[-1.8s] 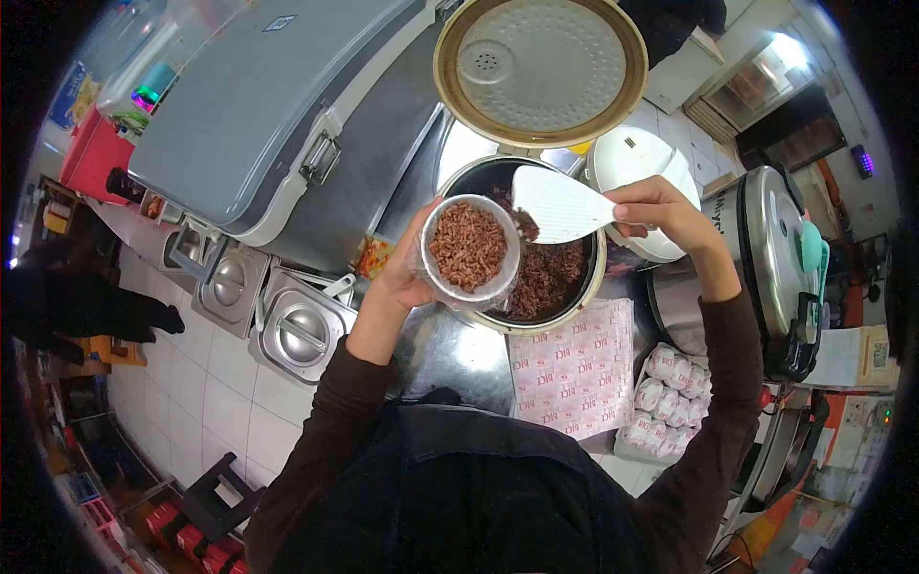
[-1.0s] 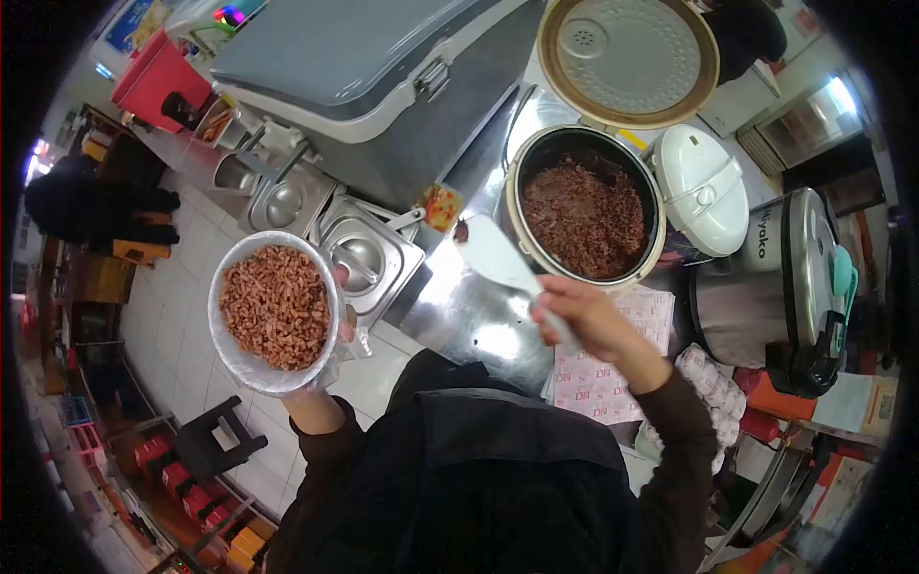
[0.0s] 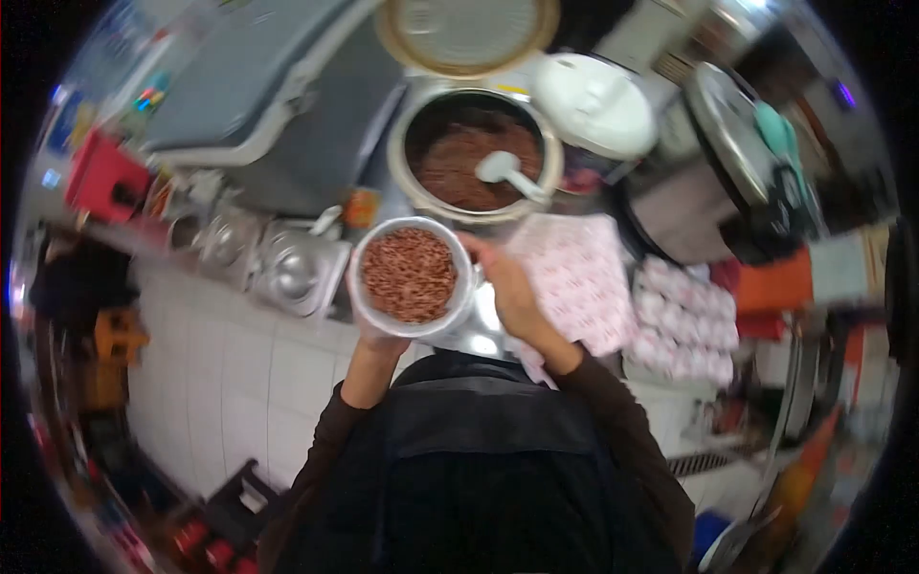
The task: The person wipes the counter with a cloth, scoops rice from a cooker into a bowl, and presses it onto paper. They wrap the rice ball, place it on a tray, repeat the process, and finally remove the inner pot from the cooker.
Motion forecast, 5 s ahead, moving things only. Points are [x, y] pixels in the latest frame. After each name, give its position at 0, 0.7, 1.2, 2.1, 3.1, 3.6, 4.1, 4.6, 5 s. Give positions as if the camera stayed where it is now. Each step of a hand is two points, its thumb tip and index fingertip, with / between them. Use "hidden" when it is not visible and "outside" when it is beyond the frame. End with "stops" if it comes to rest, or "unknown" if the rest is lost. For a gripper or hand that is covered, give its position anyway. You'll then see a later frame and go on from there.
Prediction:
small white bowl: [411, 277] [648, 320] [569, 299] [446, 300] stops
pink-printed paper rice wrapper: [574, 284] [574, 284] [574, 284] [570, 298] [556, 290] [557, 288] [556, 287] [561, 306] [561, 308]
left hand: [356, 266]/[408, 241] [558, 339]/[568, 278] [535, 370]/[542, 351] [543, 344]/[536, 337] [572, 358]/[578, 326] [573, 354]/[579, 323] [573, 349]/[579, 321] [558, 328]/[570, 308] [565, 321]/[572, 306]
right hand: [481, 256]/[457, 241] [679, 323]/[655, 301] [559, 312]/[579, 280] [564, 345]/[567, 323] [576, 269]/[577, 262] [566, 259]/[569, 250] [572, 261]/[571, 249] [590, 290]/[589, 289] [587, 324]/[592, 320]

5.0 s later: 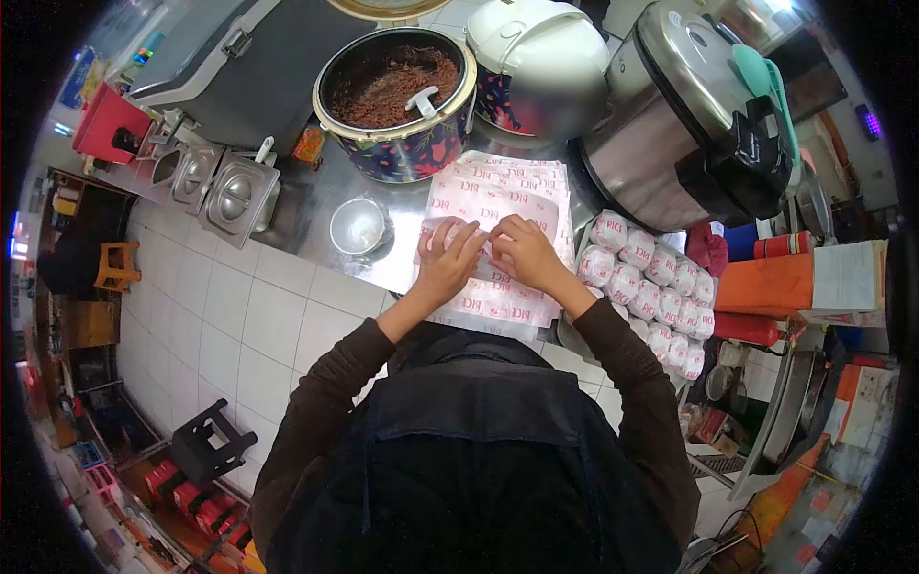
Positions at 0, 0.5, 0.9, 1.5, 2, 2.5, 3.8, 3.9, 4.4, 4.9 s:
pink-printed paper rice wrapper: [485, 248] [482, 256] [484, 251] [489, 258] [502, 249] [507, 230] [685, 393] [683, 389] [674, 380] hidden
left hand: [475, 256]/[480, 238] [452, 276]/[458, 259] [456, 249]/[451, 231] [457, 272]/[465, 257] [488, 248]/[475, 252] [487, 239]/[486, 226] [501, 259]/[497, 220] [501, 259]/[497, 220] [439, 242]/[420, 204] [337, 228]/[337, 222]
right hand: [496, 261]/[500, 255] [509, 282]/[509, 269] [517, 251]/[524, 236] [503, 277]/[507, 268] [511, 250]/[514, 256] [507, 239]/[507, 225] [684, 381]/[686, 400] [683, 375]/[682, 398] [655, 278]/[681, 288] [418, 94]/[423, 87]

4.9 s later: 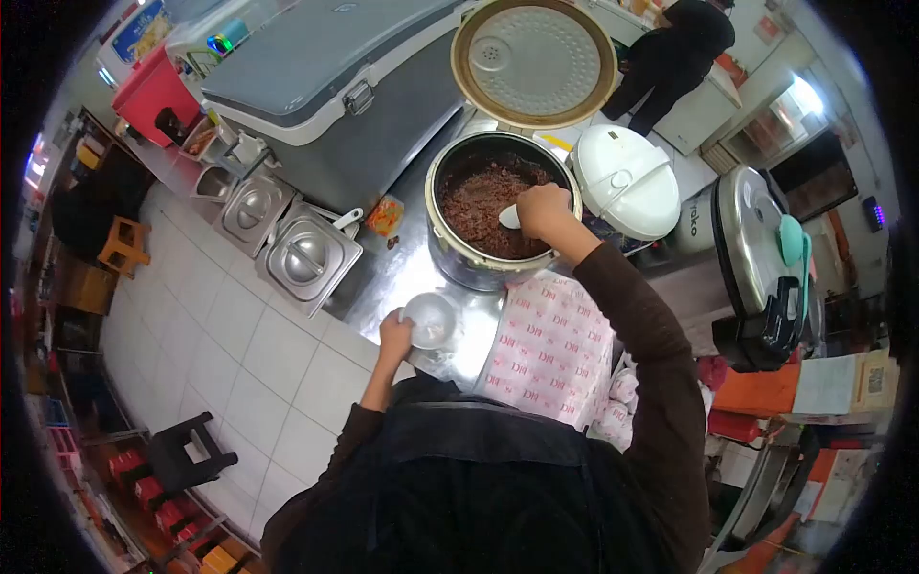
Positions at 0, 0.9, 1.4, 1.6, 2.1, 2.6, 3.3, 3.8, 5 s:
small white bowl: [428, 321] [383, 269] [379, 286] [388, 288] [376, 261] [481, 144] [506, 158] [498, 173] [507, 183]
white rice paddle: [515, 217] [522, 203] [526, 196] [516, 216] [522, 219] [541, 186] [538, 147] [555, 142] [517, 183]
left hand: [412, 320]/[409, 310] [355, 249]/[385, 243] [348, 266]/[377, 258] [356, 266]/[389, 260] [327, 245]/[379, 228] [495, 142]/[473, 114] [517, 150]/[490, 140] [469, 140]/[493, 150] [479, 151]/[513, 154]
right hand: [530, 223]/[532, 214] [552, 205]/[545, 193] [547, 191]/[544, 183] [544, 212]/[541, 204] [526, 208]/[524, 216] [549, 170]/[536, 174] [544, 145]/[547, 154] [588, 147]/[572, 134] [548, 202]/[539, 185]

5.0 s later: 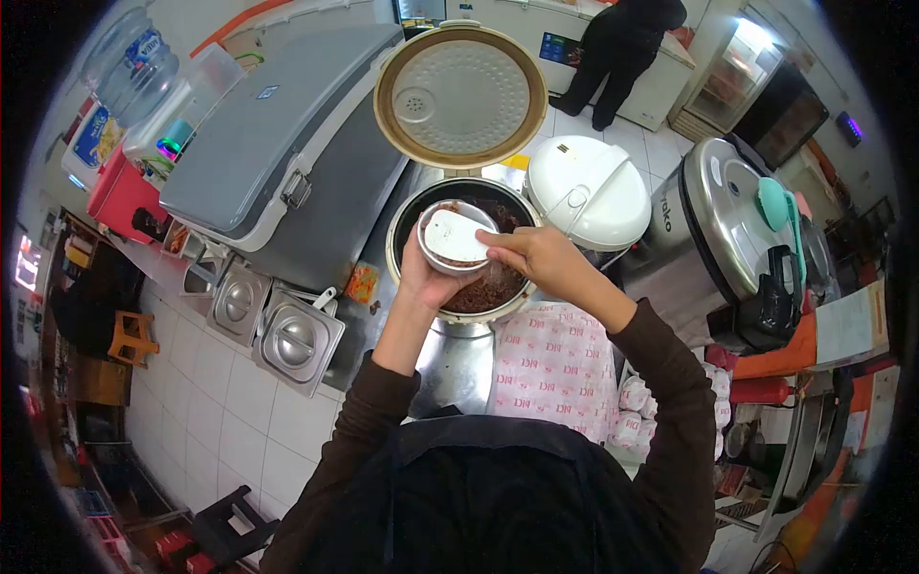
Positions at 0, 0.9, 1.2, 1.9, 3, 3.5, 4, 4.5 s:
small white bowl: [457, 240] [414, 230] [413, 255] [580, 379] [456, 385] [465, 378] stops
white rice paddle: [465, 238] [473, 231] [486, 264] [501, 257] stops
pink-printed paper rice wrapper: [554, 369] [554, 369] [554, 369] [554, 369] [554, 376] [554, 377] [550, 389] [546, 380]
left hand: [422, 214]/[457, 207] [385, 209]/[421, 202] [380, 238]/[419, 221] [524, 417]/[517, 392] [516, 437]/[516, 435] [529, 433]/[533, 427] [550, 448]/[570, 433] [554, 435]/[562, 412]
right hand: [496, 255]/[486, 237] [506, 237]/[494, 226] [490, 249]/[485, 234] [574, 383]/[592, 361] [458, 376]/[457, 359] [581, 428]/[575, 417] [586, 400]/[588, 396] [556, 363]/[556, 352]

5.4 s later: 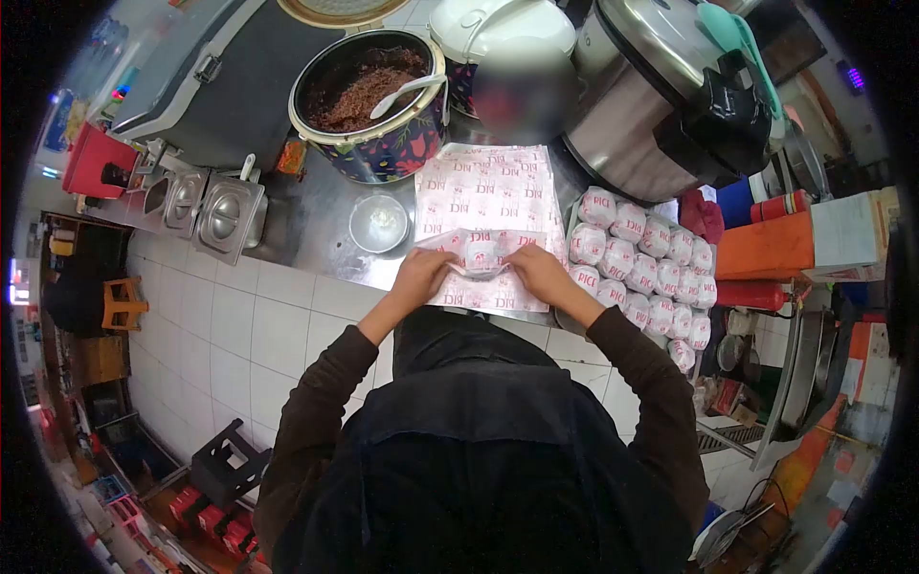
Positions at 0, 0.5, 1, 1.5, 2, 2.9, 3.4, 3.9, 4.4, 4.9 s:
small white bowl: [379, 224] [379, 224] [379, 224] [379, 224] [379, 224] [379, 224] [379, 224] [379, 223] [289, 220] [287, 189]
white rice paddle: [404, 90] [404, 90] [404, 90] [404, 90] [404, 90] [404, 90] [404, 90] [404, 90] [387, 84] [369, 98]
pink-printed paper rice wrapper: [481, 251] [482, 251] [480, 258] [484, 247] [492, 240] [598, 263] [666, 349] [648, 326] hidden hidden
left hand: [451, 270]/[454, 258] [456, 236]/[453, 222] [456, 266]/[457, 256] [468, 244]/[462, 244] [472, 237]/[467, 230] [500, 230]/[506, 213] [466, 240]/[473, 227] [364, 236]/[349, 222] [281, 232]/[302, 208] [258, 189]/[291, 174]
right hand: [516, 268]/[508, 262] [514, 241]/[512, 228] [504, 276]/[502, 255] [498, 245]/[504, 252] [487, 243]/[488, 235] [572, 246]/[587, 236] [665, 340]/[669, 356] [532, 162]/[538, 153] [395, 79]/[406, 70] [365, 84]/[376, 83]

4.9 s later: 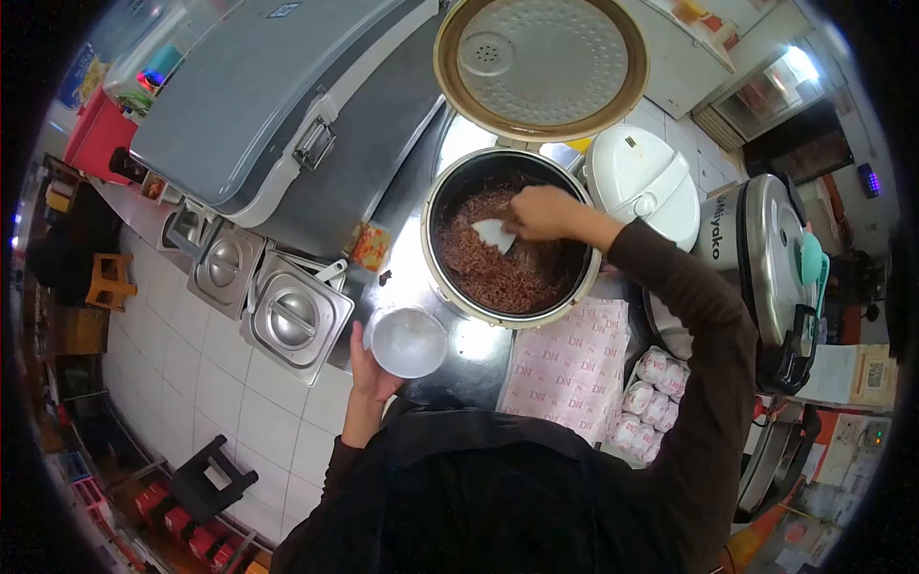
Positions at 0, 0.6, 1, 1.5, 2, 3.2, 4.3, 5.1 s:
small white bowl: [408, 342] [364, 325] [464, 233] [485, 242] [474, 261] [330, 322] [479, 252] [464, 273]
white rice paddle: [498, 232] [486, 238] [522, 207] [532, 233] [511, 249] [488, 244] [526, 245] [474, 281]
left hand: [360, 322]/[402, 310] [307, 334]/[339, 294] [489, 249]/[429, 193] [432, 223]/[477, 201] [418, 223]/[485, 226] [272, 304]/[322, 280] [411, 220]/[478, 210] [404, 231]/[474, 230]
right hand: [510, 228]/[517, 224] [490, 240]/[500, 243] [533, 210]/[544, 214] [590, 273]/[598, 261] [585, 293]/[586, 279] [513, 237]/[517, 231] [576, 299]/[564, 247] [520, 315]/[499, 272]

